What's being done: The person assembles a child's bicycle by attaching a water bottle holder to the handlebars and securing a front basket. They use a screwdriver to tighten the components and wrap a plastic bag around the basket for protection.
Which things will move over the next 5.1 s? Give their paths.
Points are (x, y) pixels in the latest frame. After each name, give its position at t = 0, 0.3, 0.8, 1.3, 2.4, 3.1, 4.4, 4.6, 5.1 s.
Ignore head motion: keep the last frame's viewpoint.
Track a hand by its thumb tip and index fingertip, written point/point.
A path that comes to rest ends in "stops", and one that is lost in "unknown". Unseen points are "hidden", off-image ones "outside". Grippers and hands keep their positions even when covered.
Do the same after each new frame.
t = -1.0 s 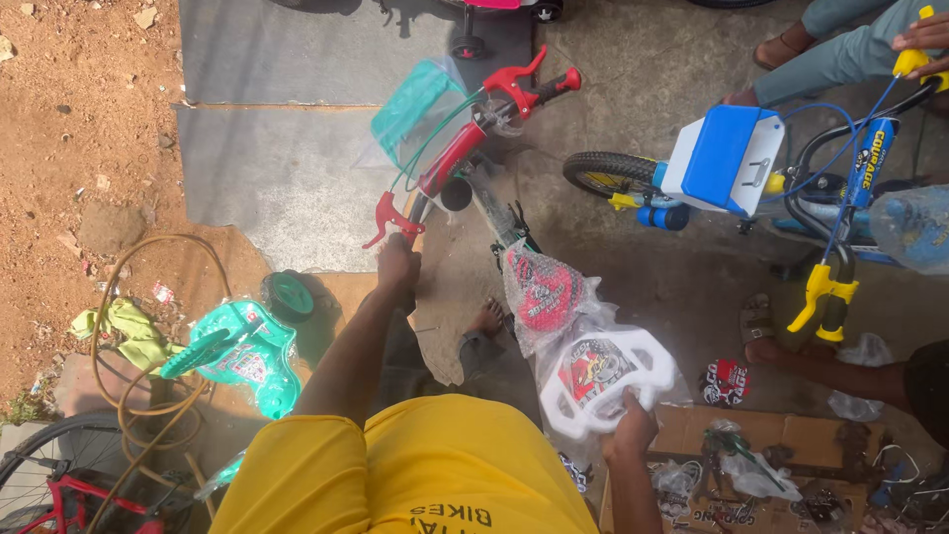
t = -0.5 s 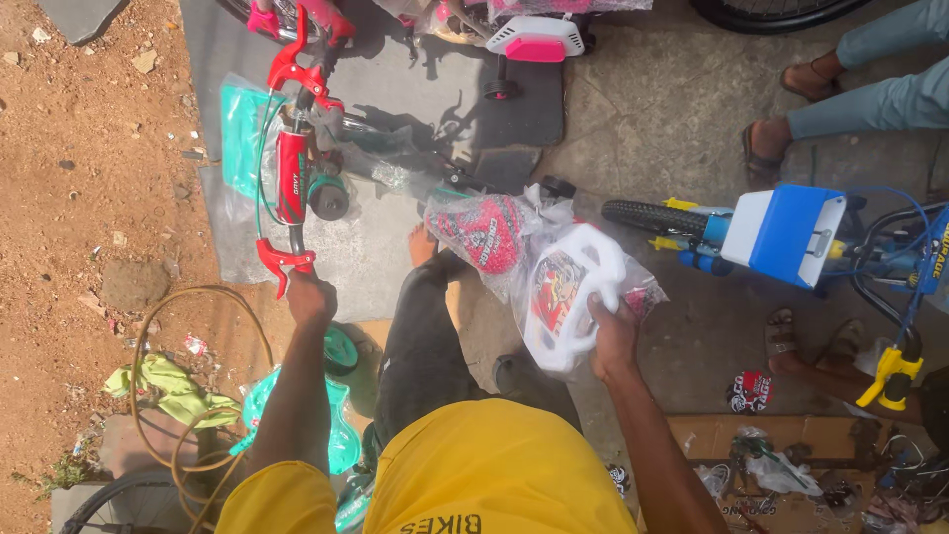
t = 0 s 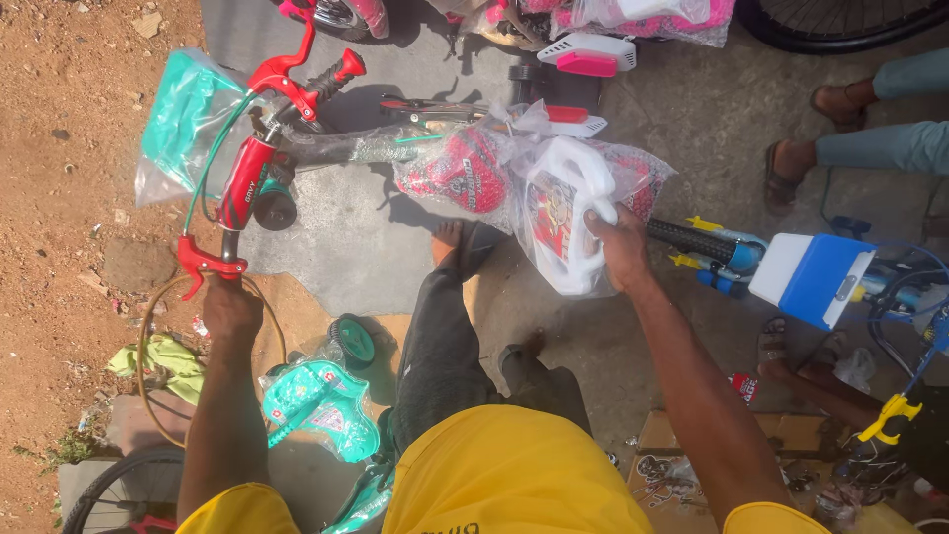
child's bicycle with red handlebars and teal basket: (393, 153) (384, 126) (427, 109) (465, 150) hidden hidden hidden hidden hidden
large open-ended wrench: hidden hidden hidden hidden (718, 469) (718, 469) (706, 490) (729, 502) (730, 495)
left hand: (254, 289)/(226, 273) (240, 240)/(222, 222) (269, 198)/(223, 168) (553, 257)/(554, 242) (763, 521)/(763, 519) outside (706, 501)/(703, 494) (719, 501)/(711, 495) (714, 489)/(706, 488)
right hand: (586, 216)/(584, 209) (605, 146)/(603, 136) (621, 172)/(642, 157) (662, 300)/(665, 294) outside outside (694, 489)/(691, 490) (707, 502)/(703, 496) unknown

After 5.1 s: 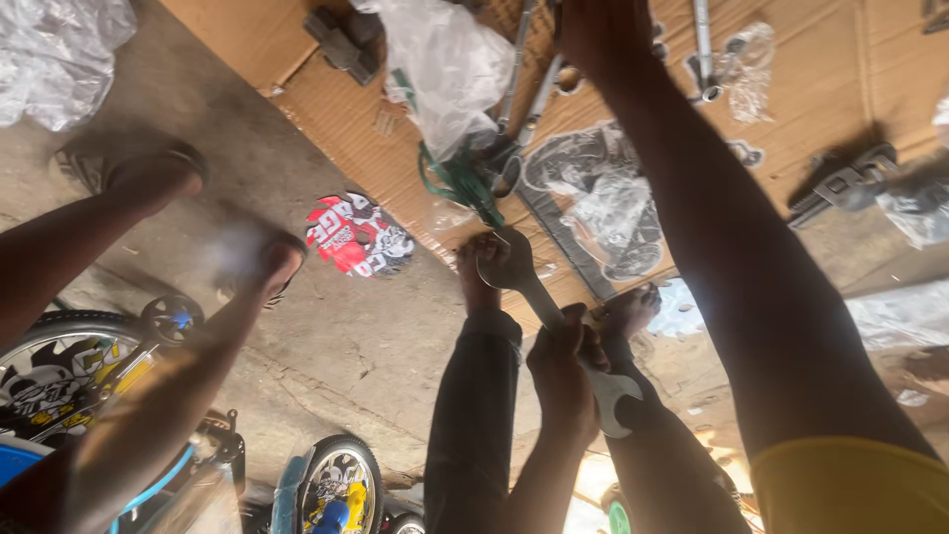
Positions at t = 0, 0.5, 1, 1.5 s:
large open-ended wrench: (558, 325) (539, 308) (596, 270) (861, 85)
small metal spanners: (573, 14) outside (778, 302) (742, 437)
left hand: (573, 318)/(586, 310) (567, 301)/(577, 299) (630, 319)/(618, 274) (723, 439)/(723, 376)

